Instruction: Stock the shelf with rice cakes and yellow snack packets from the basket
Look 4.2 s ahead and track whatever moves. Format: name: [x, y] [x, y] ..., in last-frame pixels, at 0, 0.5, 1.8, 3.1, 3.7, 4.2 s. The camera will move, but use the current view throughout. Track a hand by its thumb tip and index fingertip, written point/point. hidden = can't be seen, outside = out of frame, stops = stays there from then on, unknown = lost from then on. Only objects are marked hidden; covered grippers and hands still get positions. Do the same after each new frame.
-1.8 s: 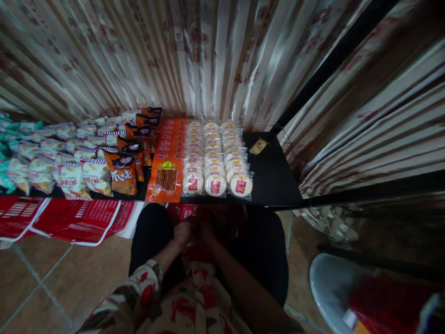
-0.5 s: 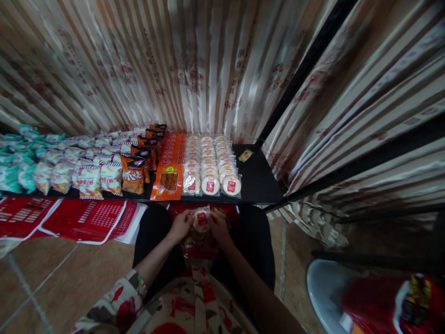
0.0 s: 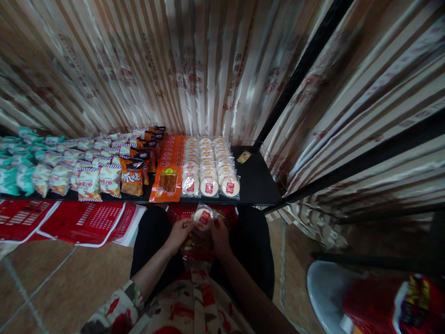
round white rice cake packet with red label: [202, 219] [202, 220] [191, 204] [193, 190] stops
left hand: [198, 221]/[196, 227] [198, 224]/[196, 220] [187, 207]/[184, 200] [187, 191]/[185, 184] [187, 189]/[183, 180] [191, 192]/[188, 180]
right hand: [210, 219]/[209, 221] [208, 222]/[205, 222] [196, 207]/[197, 197] [207, 198]/[202, 188] stops

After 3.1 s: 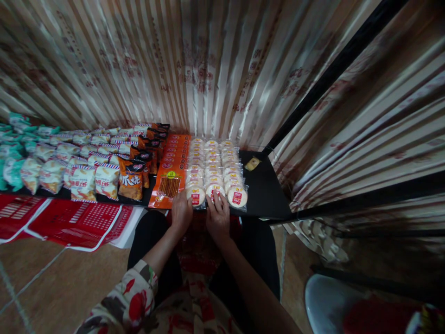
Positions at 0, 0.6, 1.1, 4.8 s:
left hand: [190, 198]/[188, 190] [191, 196]/[187, 186] [194, 199]/[191, 186] [195, 264]/[198, 258]

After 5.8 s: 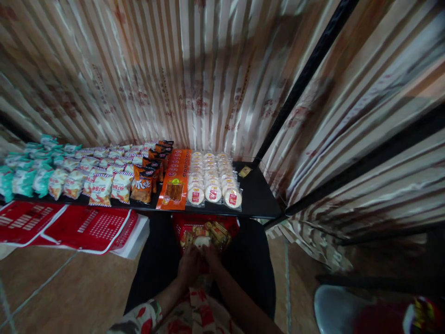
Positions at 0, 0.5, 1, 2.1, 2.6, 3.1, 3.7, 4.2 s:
round white rice cake packet with red label: [202, 243] [204, 233] [208, 229] [212, 237] [208, 226] [211, 226] [216, 208] [214, 198]
left hand: [197, 256]/[201, 254] [199, 240]/[196, 235] [201, 232]/[202, 228] [199, 230]/[209, 233] [201, 231]/[202, 226] [203, 226]/[205, 222] [209, 212]/[207, 205] [210, 213]/[211, 201]
right hand: [200, 243]/[200, 243] [206, 236]/[206, 233] [217, 223]/[210, 223] [219, 231]/[216, 230] [221, 227]/[217, 229] [221, 231]/[219, 233] [222, 210]/[221, 209] [222, 201]/[221, 201]

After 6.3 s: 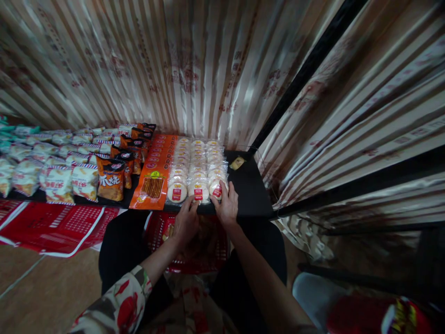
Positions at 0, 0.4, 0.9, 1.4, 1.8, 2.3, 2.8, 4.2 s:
left hand: [194, 212]/[200, 201] [192, 214]/[202, 203] [196, 217]/[203, 207] [195, 216]/[202, 207] [195, 217]/[202, 207] [196, 218]/[200, 207] [197, 213]/[201, 208] [177, 135]/[181, 137]
right hand: [214, 195]/[221, 182] [212, 195]/[221, 182] [222, 195]/[225, 185] [219, 196]/[222, 186] [219, 196]/[222, 186] [223, 196]/[224, 187] [221, 195]/[225, 184] [200, 138]/[196, 138]

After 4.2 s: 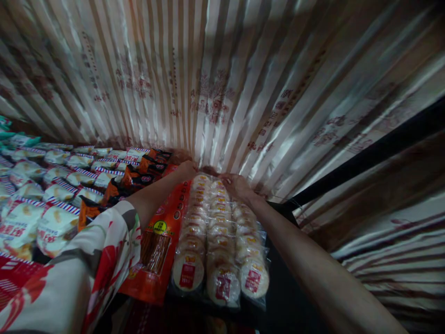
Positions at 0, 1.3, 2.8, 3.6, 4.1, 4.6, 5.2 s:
left hand: [195, 173]/[198, 175] [196, 173]/[194, 174] [196, 177]/[198, 178] [195, 178]/[194, 181] [193, 178]/[193, 181] [194, 183]/[193, 187] [195, 184]/[196, 186]
right hand: [223, 181]/[217, 180] [209, 174]/[209, 176] [209, 178]/[209, 180] stops

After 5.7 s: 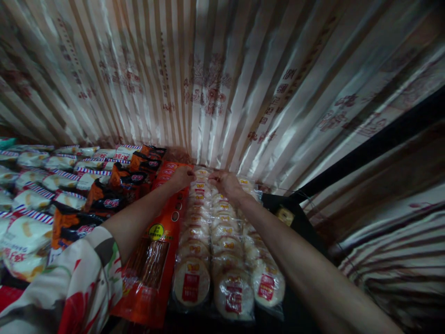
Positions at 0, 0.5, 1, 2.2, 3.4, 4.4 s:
round white rice cake packet with red label: [201, 185] [200, 186] [200, 188] stops
left hand: [194, 178]/[195, 179] [189, 177]/[188, 183] [194, 193]/[195, 196] [194, 185]/[193, 190] [193, 186]/[194, 188] [193, 186]/[193, 185]
right hand: [211, 181]/[209, 181] [211, 180]/[209, 182] [211, 180]/[209, 182] [210, 184]/[209, 187] [209, 198]/[209, 199] [213, 197]/[211, 199]

